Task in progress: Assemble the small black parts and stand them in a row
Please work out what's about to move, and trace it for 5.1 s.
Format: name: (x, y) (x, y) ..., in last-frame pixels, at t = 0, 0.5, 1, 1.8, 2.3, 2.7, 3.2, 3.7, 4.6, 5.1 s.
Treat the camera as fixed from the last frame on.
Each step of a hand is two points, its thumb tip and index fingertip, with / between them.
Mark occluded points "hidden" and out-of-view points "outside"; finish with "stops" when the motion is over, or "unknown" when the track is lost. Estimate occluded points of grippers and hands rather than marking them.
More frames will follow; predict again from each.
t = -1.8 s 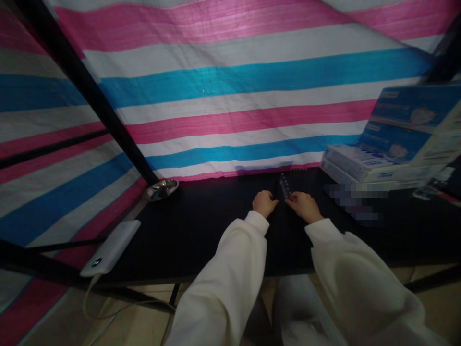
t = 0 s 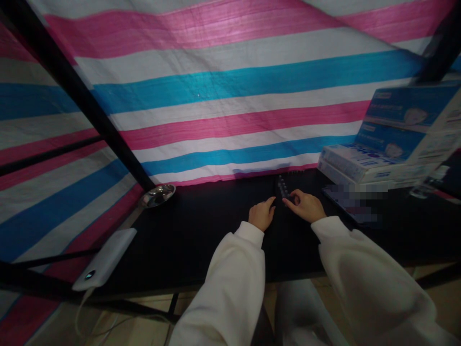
small black bolt: (274, 200) (254, 194) (233, 200) (242, 202) (242, 203) (247, 207) (249, 207) (248, 206) (214, 192) (216, 192)
small black nut: (286, 201) (279, 195) (247, 198) (249, 199) (245, 204) (250, 208) (252, 208) (251, 207) (215, 195) (217, 197)
left hand: (276, 208)/(276, 198) (257, 193)/(254, 192) (235, 198)/(232, 197) (240, 201)/(238, 199) (243, 203)/(241, 201) (248, 207)/(247, 204) (250, 208)/(250, 204) (253, 207)/(252, 203) (221, 197)/(219, 195) (221, 203)/(217, 204)
right hand: (286, 200)/(291, 198) (281, 197)/(280, 195) (253, 200)/(248, 198) (254, 202)/(249, 199) (258, 207)/(250, 196) (256, 212)/(247, 195) (254, 215)/(245, 196) (253, 216)/(244, 196) (259, 209)/(248, 195) (280, 192)/(279, 186)

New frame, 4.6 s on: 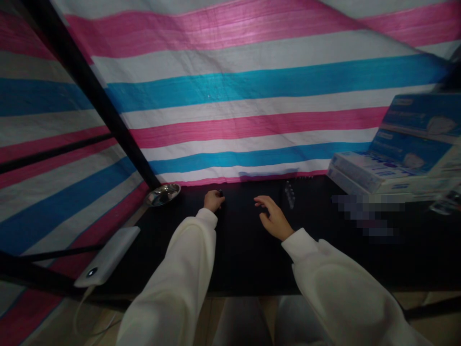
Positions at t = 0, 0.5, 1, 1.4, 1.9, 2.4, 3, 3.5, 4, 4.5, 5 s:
small black bolt: hidden hidden (279, 197) (280, 199) (254, 208) (250, 201) (253, 204) stops
small black nut: hidden hidden hidden (292, 204) (295, 202) (265, 203) (262, 205) (261, 204) (258, 207) stops
left hand: (226, 199)/(225, 197) (226, 205)/(221, 206) (274, 210)/(277, 194) (280, 207)/(281, 200) (257, 206)/(255, 204) (250, 203)/(249, 200) (252, 204)/(251, 202) (252, 203)/(250, 201) (257, 206)/(254, 204) stops
right hand: (265, 215)/(254, 200) (288, 198)/(288, 192) (291, 205)/(299, 204) (290, 204)/(297, 204) (291, 202)/(295, 203) (268, 207)/(264, 203) (267, 208)/(261, 203) (267, 207)/(260, 199) (268, 210)/(260, 195) (267, 209)/(259, 197) (263, 212)/(256, 203)

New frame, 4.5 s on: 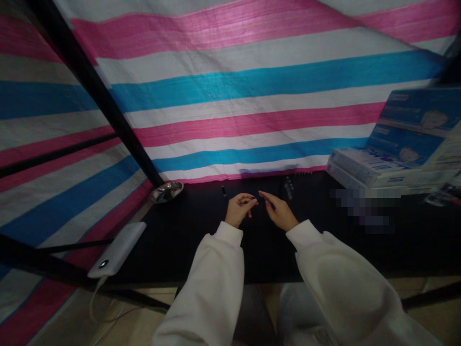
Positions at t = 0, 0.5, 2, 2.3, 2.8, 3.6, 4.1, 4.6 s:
small black bolt: (256, 200) (256, 200) (227, 191) stops
small black nut: (259, 200) (259, 201) (228, 194) stops
small black bolt: hidden hidden hidden hidden hidden (254, 194) (244, 199) (250, 201)
small black nut: hidden hidden hidden hidden hidden (290, 195) (267, 198) (258, 202)
left hand: (256, 201)/(254, 198) (259, 203)/(256, 200) (216, 198)/(219, 199) (217, 197)/(220, 199) (272, 209)/(272, 193) (256, 197)/(256, 197) (245, 198)/(242, 196) (249, 201)/(247, 199)
right hand: (267, 203)/(259, 192) (263, 206)/(256, 197) (228, 197)/(231, 196) (243, 206)/(243, 205) (292, 206)/(295, 204) (288, 195)/(294, 196) (270, 201)/(268, 199) (263, 206)/(257, 202)

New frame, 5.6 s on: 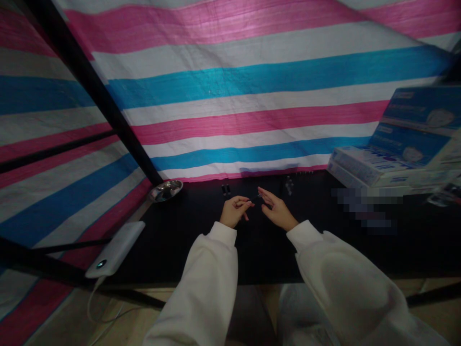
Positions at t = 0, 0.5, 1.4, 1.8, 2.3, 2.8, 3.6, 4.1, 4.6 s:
small black bolt: (251, 202) (252, 202) (245, 191) (234, 188) (232, 189) (233, 186) stops
small black nut: (254, 203) (254, 204) (247, 196) (235, 192) stops
left hand: (252, 202)/(249, 201) (253, 203)/(250, 202) (233, 192)/(234, 194) (218, 196)/(221, 198) (219, 196)/(223, 198) (236, 195)/(239, 198) (243, 189)/(242, 184) (244, 189)/(242, 187) (240, 192)/(238, 193)
right hand: (262, 206)/(259, 187) (262, 208)/(257, 189) (247, 200)/(247, 200) (235, 194)/(236, 193) (234, 196)/(236, 193) (265, 208)/(263, 208) (291, 203)/(294, 202) stops

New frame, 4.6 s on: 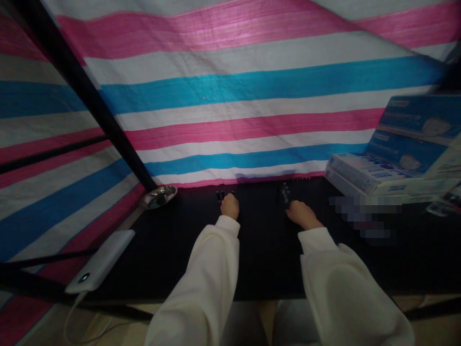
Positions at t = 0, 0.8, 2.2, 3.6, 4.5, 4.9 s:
small black bolt: hidden hidden (242, 205) (250, 208) (246, 193) (238, 194)
small black nut: hidden (287, 205) (254, 204) (252, 209) (246, 197) (239, 199)
left hand: (236, 199)/(234, 200) (263, 206)/(260, 200) (242, 204)/(239, 202) (251, 209)/(248, 206) (215, 196)/(222, 200) (215, 198)/(222, 202)
right hand: (287, 211)/(291, 211) (287, 207)/(293, 204) (261, 209)/(256, 205) (260, 210)/(255, 193) (246, 197)/(246, 196) (239, 200)/(239, 198)

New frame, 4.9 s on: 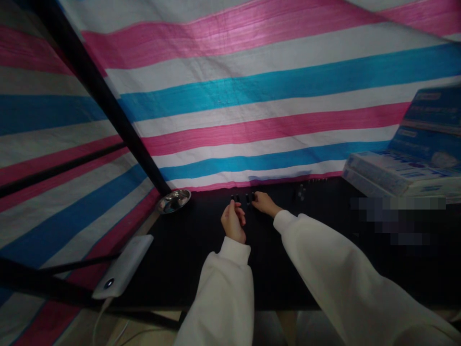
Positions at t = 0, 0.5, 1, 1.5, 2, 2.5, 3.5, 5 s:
small black bolt: hidden hidden hidden hidden (296, 190) (281, 193) (266, 206) (268, 194)
small black nut: hidden hidden hidden (305, 192) (305, 191) (299, 194) (273, 203) (267, 198)
left hand: (233, 200)/(239, 205) (232, 201)/(239, 204) (237, 200)/(242, 205) (271, 204)/(273, 210) (295, 202)/(296, 187) (283, 195)/(281, 193) (266, 205)/(261, 205) (246, 199)/(250, 205)
right hand: (254, 202)/(254, 200) (267, 203)/(269, 199) (305, 195)/(306, 184) (306, 193)/(305, 189) (306, 191)/(304, 188) (298, 194)/(296, 190) (280, 204)/(273, 202) (265, 197)/(266, 196)

